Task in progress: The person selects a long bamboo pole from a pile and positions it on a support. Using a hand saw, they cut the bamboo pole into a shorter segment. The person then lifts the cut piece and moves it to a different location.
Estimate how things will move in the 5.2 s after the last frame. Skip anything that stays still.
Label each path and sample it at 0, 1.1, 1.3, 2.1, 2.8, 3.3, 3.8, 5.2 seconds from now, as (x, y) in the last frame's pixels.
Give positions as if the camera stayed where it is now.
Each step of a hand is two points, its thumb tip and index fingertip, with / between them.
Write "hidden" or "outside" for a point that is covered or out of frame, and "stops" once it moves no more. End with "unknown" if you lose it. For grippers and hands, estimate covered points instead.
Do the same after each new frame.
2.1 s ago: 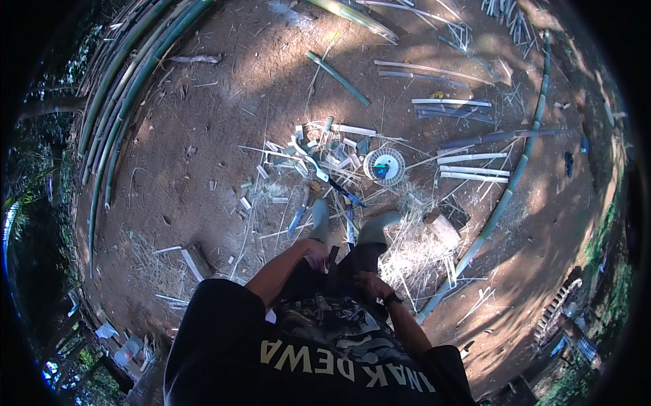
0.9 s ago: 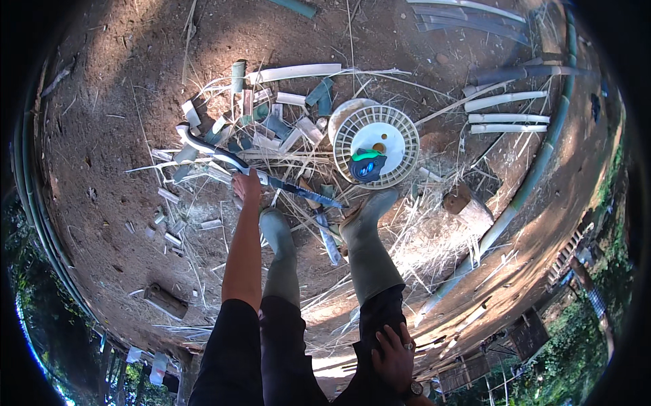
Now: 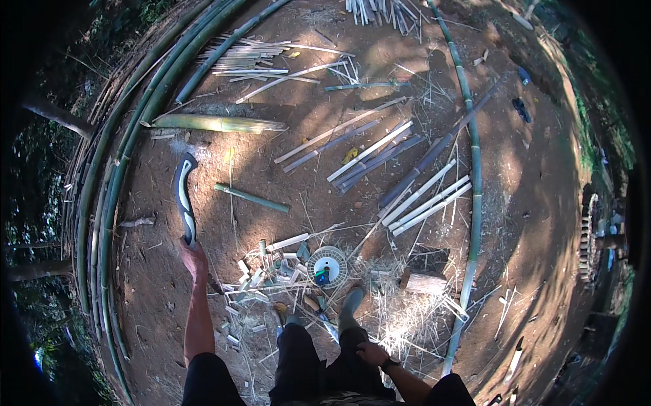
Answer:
hand saw with white and dark handle: (192, 247) (312, 80) (321, 56) (352, 13) (347, 3) outside (305, 1) outside
left hand: (197, 241)/(188, 237) (314, 77)/(319, 73) (326, 53)/(329, 51) (305, 2)/(305, 3) (288, 6)/(289, 10) (295, 31)/(298, 34) (297, 17)/(302, 20) (286, 28)/(289, 30)
right hand: (356, 353)/(357, 346) (326, 96)/(333, 101) (327, 69)/(333, 74) (356, 15)/(361, 19) (355, 3)/(359, 4) outside outside outside

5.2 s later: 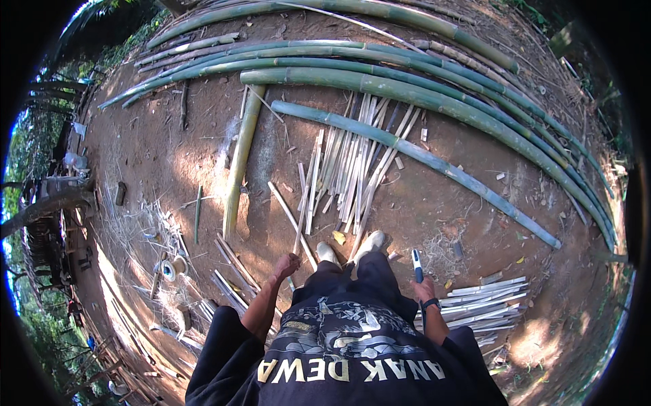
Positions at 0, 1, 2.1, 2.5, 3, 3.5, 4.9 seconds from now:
hand saw with white and dark handle: (416, 261) (328, 221) (326, 280) (246, 295) (240, 275) (270, 266) (216, 162)
blue-green bamboo pole: (397, 143) (397, 143) (397, 143) (397, 145) (401, 149) (353, 118) (246, 121)
left hand: (299, 260)/(298, 263) (283, 217)/(285, 217) (292, 156)/(293, 152) (319, 127)/(327, 114) (316, 131)/(326, 119) (255, 112)/(267, 98) (189, 125)/(196, 115)
right hand: (411, 282)/(418, 283) (324, 244)/(331, 242) (309, 272)/(313, 277) (228, 294)/(238, 296) (216, 269)/(219, 274) (246, 271)/(246, 274) (197, 167)/(202, 171)

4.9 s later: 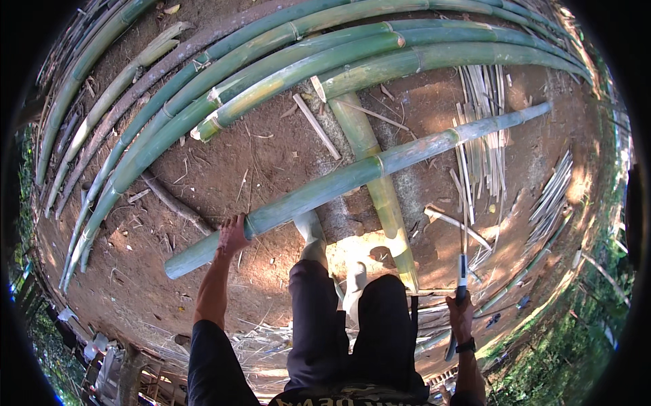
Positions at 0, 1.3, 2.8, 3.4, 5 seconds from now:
hand saw with white and dark handle: (463, 270) (402, 242) (378, 226) (367, 213) (362, 208)
blue-green bamboo pole: (378, 165) (376, 152) (372, 146) (367, 149) (367, 149)
left hand: (251, 240)/(243, 214) (322, 185)/(312, 157) (343, 162)/(327, 158) (339, 162)/(323, 158) (338, 160)/(320, 157)
right hand: (447, 298)/(457, 294) (387, 266)/(397, 257) (372, 250)/(382, 243) (367, 235)/(375, 228) (364, 228)/(371, 224)

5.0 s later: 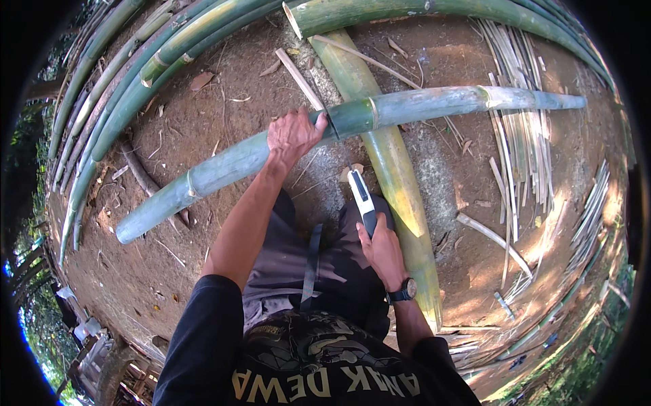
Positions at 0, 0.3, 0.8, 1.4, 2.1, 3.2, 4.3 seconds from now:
hand saw with white and dark handle: (360, 191) (359, 189) (358, 184) (363, 197) (369, 205) stops

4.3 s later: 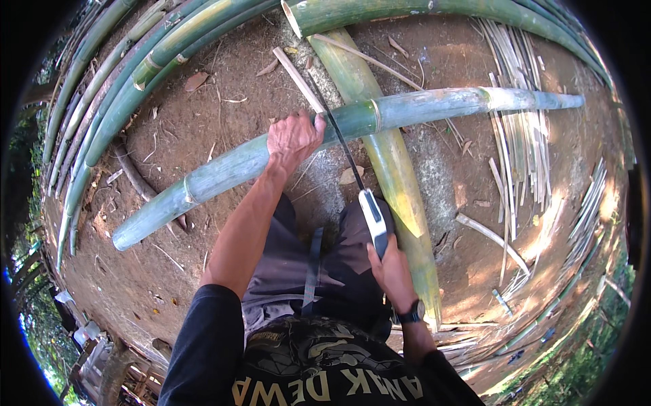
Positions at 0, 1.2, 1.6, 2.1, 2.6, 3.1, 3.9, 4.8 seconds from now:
hand saw with white and dark handle: (371, 211) (359, 176) (354, 163) (361, 186) (377, 225) (380, 230) (380, 232) (368, 157)
left hand: (320, 116)/(302, 122) (297, 161)/(284, 121) (300, 160)/(288, 120) (299, 160)/(285, 124) (298, 159)/(285, 122) (299, 160)/(285, 123) (298, 159)/(285, 124) (310, 160)/(292, 126)
right hand: (367, 237)/(382, 236) (361, 217)/(376, 216) (359, 210)/(374, 211) (361, 223)/(377, 224) (371, 247)/(386, 248) (370, 251)/(385, 249) (372, 256)/(386, 252) (365, 193)/(376, 192)

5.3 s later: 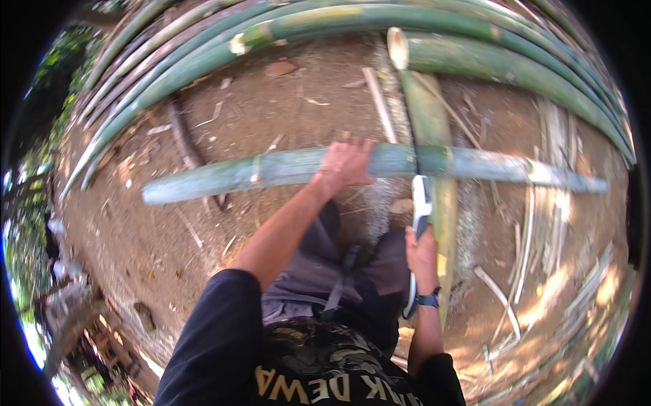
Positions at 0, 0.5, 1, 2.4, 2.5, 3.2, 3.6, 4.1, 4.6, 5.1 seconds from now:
hand saw with white and dark handle: (421, 196) (411, 195) (412, 191) (412, 194) (411, 249) (416, 206) (410, 228) (411, 188) (409, 189) (408, 212)
right hand: (408, 230)/(418, 233) (402, 232)/(413, 237) (404, 229)/(415, 232) (402, 232)/(413, 236) (401, 271)/(412, 271) (403, 242)/(415, 245) (403, 260)/(414, 259) (400, 229)/(411, 234) (401, 231)/(411, 237) (402, 245)/(413, 248)

